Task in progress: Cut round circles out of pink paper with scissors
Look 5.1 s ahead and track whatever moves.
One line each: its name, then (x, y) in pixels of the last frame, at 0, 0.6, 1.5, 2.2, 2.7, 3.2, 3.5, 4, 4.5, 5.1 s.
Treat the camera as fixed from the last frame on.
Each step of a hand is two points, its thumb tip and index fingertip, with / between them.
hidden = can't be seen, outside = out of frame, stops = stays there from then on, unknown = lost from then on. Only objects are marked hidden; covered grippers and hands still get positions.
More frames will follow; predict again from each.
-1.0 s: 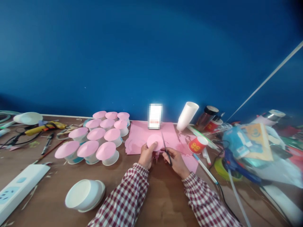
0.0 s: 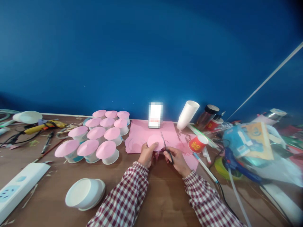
black-handled scissors: (167, 149) (167, 148) (169, 146) (173, 146) (165, 182) (174, 167) (185, 146) (179, 147) (173, 146) (174, 144)
pink paper circle: (156, 141) (155, 140) (156, 140) (136, 140) (140, 145) (140, 145) (140, 145) (140, 145) (140, 145) hidden
rectangular pink paper piece: (191, 162) (191, 162) (191, 162) (191, 162) (191, 162) (185, 172) (174, 173) (164, 159) (160, 143) (160, 141)
left hand: (159, 142)/(157, 143) (159, 141)/(157, 141) (160, 142)/(159, 143) (137, 141)/(133, 136) (162, 155)/(160, 152) (174, 163)/(172, 160) (175, 172)/(168, 160) (165, 154)/(164, 152) (154, 144)/(152, 143) (162, 147)/(159, 146)
right hand: (164, 152)/(162, 151) (164, 151)/(162, 149) (166, 148)/(166, 143) (169, 148)/(170, 143) (158, 186)/(157, 167) (166, 169)/(167, 156) (184, 144)/(183, 138) (174, 145)/(179, 148) (169, 146)/(173, 142) (169, 145)/(172, 140)

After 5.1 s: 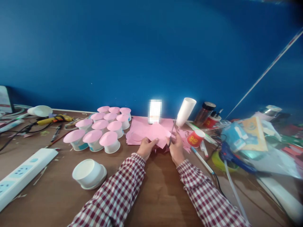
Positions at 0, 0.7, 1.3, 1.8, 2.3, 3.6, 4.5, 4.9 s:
black-handled scissors: (171, 136) (168, 138) (161, 142) stops
rectangular pink paper piece: (159, 135) (153, 131) (147, 130) stops
left hand: (160, 138)/(157, 139) (154, 134)/(152, 138) (151, 132)/(149, 136) stops
right hand: (166, 137)/(170, 133) (164, 138)/(166, 134) (158, 143)/(157, 139) (157, 144)/(155, 142) stops

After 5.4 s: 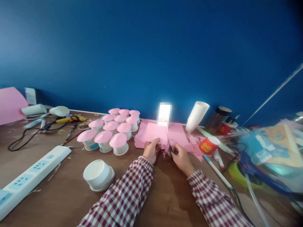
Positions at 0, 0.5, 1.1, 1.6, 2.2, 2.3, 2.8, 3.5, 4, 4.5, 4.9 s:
black-handled scissors: (169, 148) (175, 144) (178, 143) (187, 140) (167, 151) (167, 150) (163, 147) (164, 152) (164, 152) stops
red paper cup: (209, 146) (209, 146) (209, 146) (209, 146) (209, 146) (209, 146) (209, 146) (209, 146) (206, 136) (199, 135) (200, 131)
left hand: (160, 137)/(159, 140) (157, 136)/(156, 139) (158, 136)/(156, 139) (158, 136)/(156, 138) (162, 139)/(165, 140) (163, 139)/(166, 140) (157, 137)/(158, 138) (162, 140)/(162, 140) (161, 139)/(161, 140) stops
right hand: (166, 150)/(173, 153) (173, 145)/(177, 144) (176, 145)/(179, 145) (184, 139)/(185, 141) (165, 145)/(164, 146) (164, 146)/(164, 146) (188, 136)/(186, 133) (187, 129)/(180, 129) (208, 131)/(214, 124) (199, 133)/(200, 127) (200, 130)/(203, 123)

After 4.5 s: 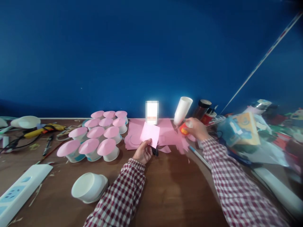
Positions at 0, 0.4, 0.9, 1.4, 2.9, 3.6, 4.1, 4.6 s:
black-handled scissors: (154, 151) (153, 150) (152, 148) (151, 148) (147, 144) stops
rectangular pink paper piece: (150, 134) (149, 134) (146, 133) (145, 132) (140, 132) stops
left hand: (151, 139)/(152, 139) (150, 139)/(150, 140) (147, 137)/(145, 145) (147, 137)/(147, 139) (143, 136)/(142, 138) stops

